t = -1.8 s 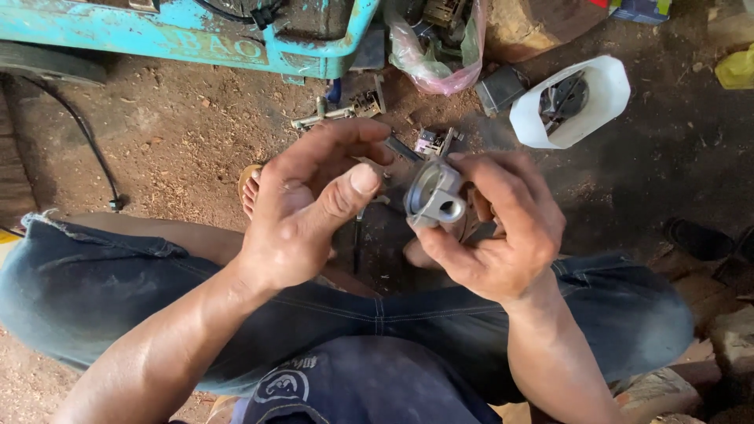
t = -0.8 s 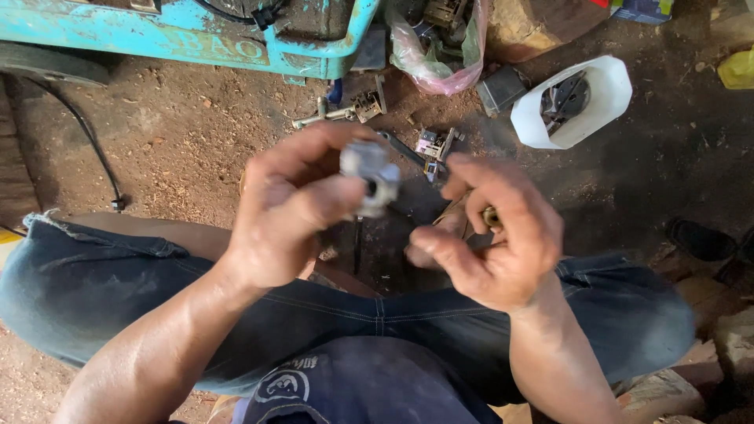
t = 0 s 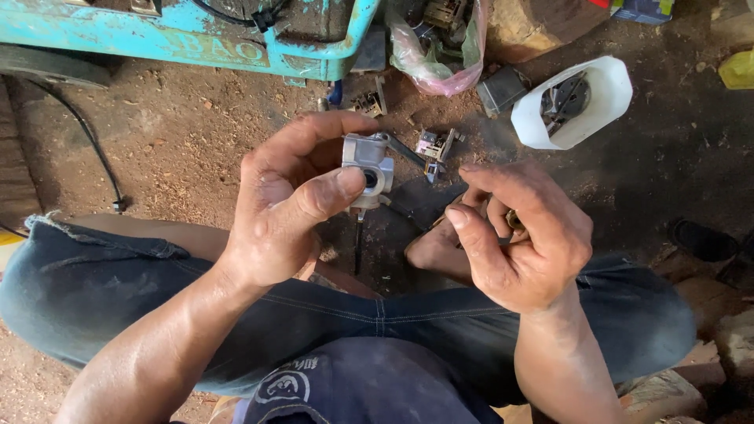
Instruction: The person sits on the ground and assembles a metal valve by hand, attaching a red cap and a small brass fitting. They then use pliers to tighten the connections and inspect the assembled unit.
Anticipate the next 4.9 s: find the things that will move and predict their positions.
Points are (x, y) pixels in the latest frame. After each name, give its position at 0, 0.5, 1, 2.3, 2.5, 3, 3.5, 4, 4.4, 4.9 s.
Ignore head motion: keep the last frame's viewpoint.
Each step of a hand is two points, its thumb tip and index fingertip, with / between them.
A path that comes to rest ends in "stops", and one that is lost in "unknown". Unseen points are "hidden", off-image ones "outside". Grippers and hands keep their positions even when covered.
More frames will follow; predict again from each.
small silver aluminium valve body: (368, 171) (373, 172) (373, 174) (376, 175) (376, 175) (376, 176) (377, 178) (370, 191) (371, 182) (381, 163)
small brass fitting: (514, 219) (507, 219) (503, 221) hidden hidden hidden hidden (544, 228) (569, 225) (600, 223)
left hand: (350, 186)/(370, 126) (356, 190)/(373, 129) (359, 194)/(375, 134) (362, 196)/(378, 137) (362, 196)/(378, 137) (361, 198)/(377, 139) (365, 198)/(382, 140) (367, 199)/(369, 174) (367, 189)/(353, 178) (308, 142)/(303, 127)
right hand: (453, 202)/(467, 170) (448, 201)/(457, 171) (442, 204)/(454, 175) (441, 205)/(454, 177) (441, 206)/(455, 179) (437, 209)/(446, 179) (436, 208)/(445, 183) (476, 205)/(496, 171) (489, 215)/(516, 180) (497, 209)/(530, 175)

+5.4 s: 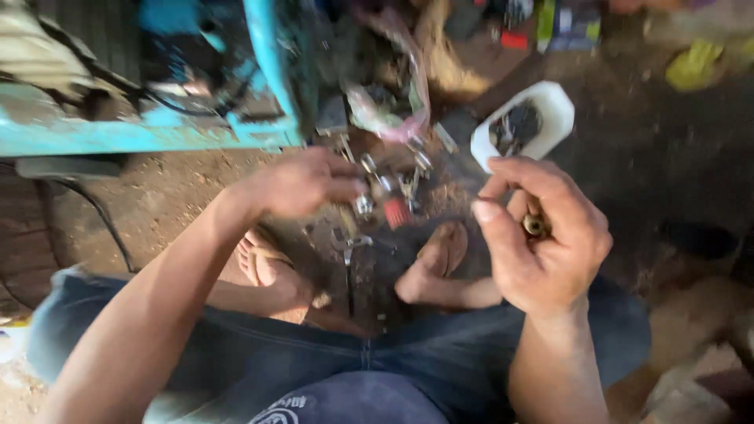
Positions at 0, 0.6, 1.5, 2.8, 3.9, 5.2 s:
metal valve manifold with red knob: (384, 184) (346, 253) (362, 238) (384, 266) (348, 236) (340, 240)
small brass fitting: (534, 224) (482, 251) (497, 243) hidden (476, 265) hidden
left hand: (354, 197)/(356, 199) (362, 241)/(362, 258) (365, 237)/(381, 242) (387, 269)/(406, 283) (355, 236)/(375, 202) (354, 238)/(340, 207)
right hand: (480, 206)/(494, 166) (444, 249)/(447, 209) (460, 232)/(475, 202) (476, 248)/(495, 210) (448, 266)/(441, 240) (468, 258)/(460, 232)

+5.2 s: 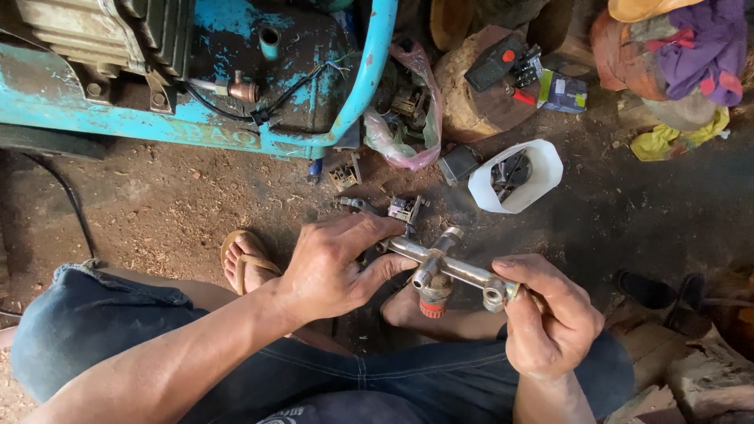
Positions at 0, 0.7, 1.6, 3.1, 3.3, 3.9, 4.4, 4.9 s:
metal valve manifold with red knob: (438, 265) (441, 268) (436, 257) (447, 251) (448, 254) (446, 252) (446, 251) (438, 220)
left hand: (408, 261)/(398, 231) (407, 266)/(397, 233) (386, 257)/(400, 218) (376, 220)/(394, 259) (378, 221)/(395, 261) (379, 235)/(398, 241) (378, 232)/(399, 242) (385, 255)/(397, 187)
right hand: (508, 291)/(504, 267) (518, 292)/(512, 265) (507, 296)/(518, 245) (527, 271)/(528, 264) (526, 273)/(527, 269) (520, 268)/(522, 254) (521, 267)/(519, 252) (496, 248)/(498, 210)

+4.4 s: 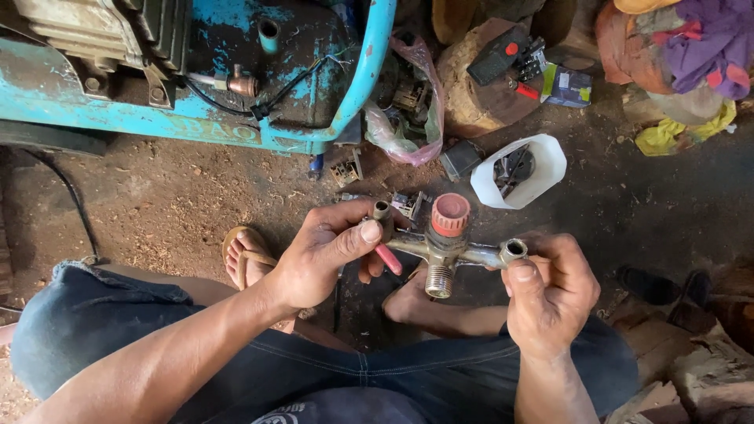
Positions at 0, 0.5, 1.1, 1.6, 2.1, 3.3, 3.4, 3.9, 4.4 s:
metal valve manifold with red knob: (444, 247) (437, 215) (449, 230) (452, 239) (451, 249) (453, 255) (453, 256) (442, 264) (422, 236)
left hand: (375, 228)/(397, 238) (383, 251)/(395, 183) (382, 266)/(409, 190) (405, 302)/(422, 234) (403, 300)/(422, 248) (410, 322)/(428, 238) (410, 328)/(429, 238) (415, 321)/(425, 258) (399, 238)/(406, 213)
right hand: (521, 263)/(519, 248) (495, 244)/(498, 205) (503, 243)/(513, 194) (513, 242)/(518, 195) (515, 242)/(508, 212) (510, 248)/(513, 200) (503, 248)/(509, 204) (482, 252)/(490, 203) (483, 266)/(481, 224)

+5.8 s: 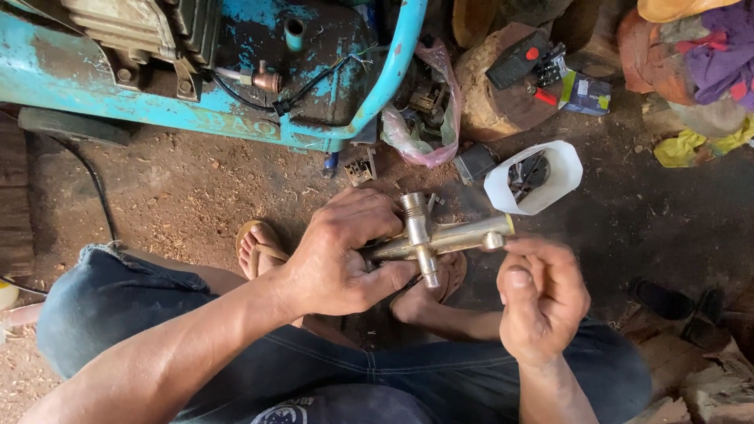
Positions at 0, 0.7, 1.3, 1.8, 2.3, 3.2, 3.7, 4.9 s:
metal valve manifold with red knob: (422, 244) (374, 183) (407, 212) (446, 232) (434, 247) (401, 203) (384, 187) (350, 170)
small brass fitting: hidden hidden (491, 282) (487, 273) (481, 257) (472, 231) (467, 243) (487, 246)
left hand: (406, 270)/(402, 246) (372, 243)/(384, 187) (402, 241)/(403, 225) (436, 271)/(427, 216) (429, 289)/(445, 196) (412, 249)/(407, 154) (402, 232)/(394, 148) (376, 224)/(377, 121)
right hand: (514, 268)/(509, 245) (590, 250)/(596, 230) (445, 275)/(452, 255) (455, 262)/(453, 263) (444, 282)/(449, 278) (482, 246)/(474, 208) (471, 255)/(465, 214) (503, 237)/(498, 216)

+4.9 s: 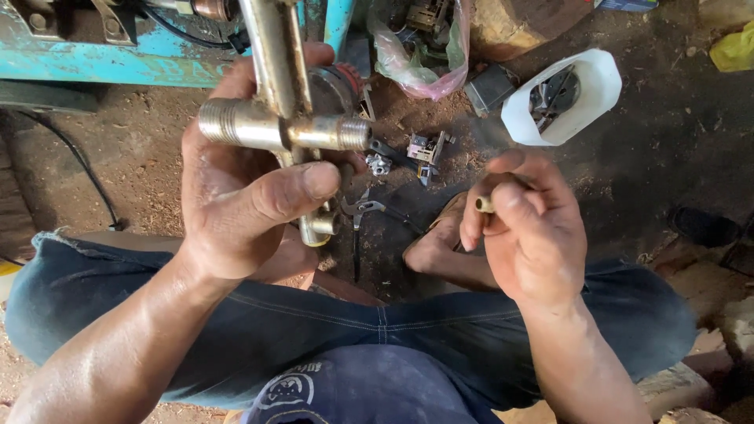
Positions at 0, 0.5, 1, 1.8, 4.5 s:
metal valve manifold with red knob: (289, 124) (336, 143) (334, 143) (336, 146) (520, 251)
small brass fitting: (487, 204) (492, 205) (479, 208) (472, 210) hidden
left hand: (331, 192)/(321, 49) (368, 209)/(351, 72) (366, 209)/(348, 73) (366, 211)/(350, 76) (192, 271)/(133, 212)
right hand: (508, 191)/(499, 165) (501, 199)/(499, 167) (499, 194)/(487, 166) (480, 194)/(475, 170) (549, 231)/(492, 203)

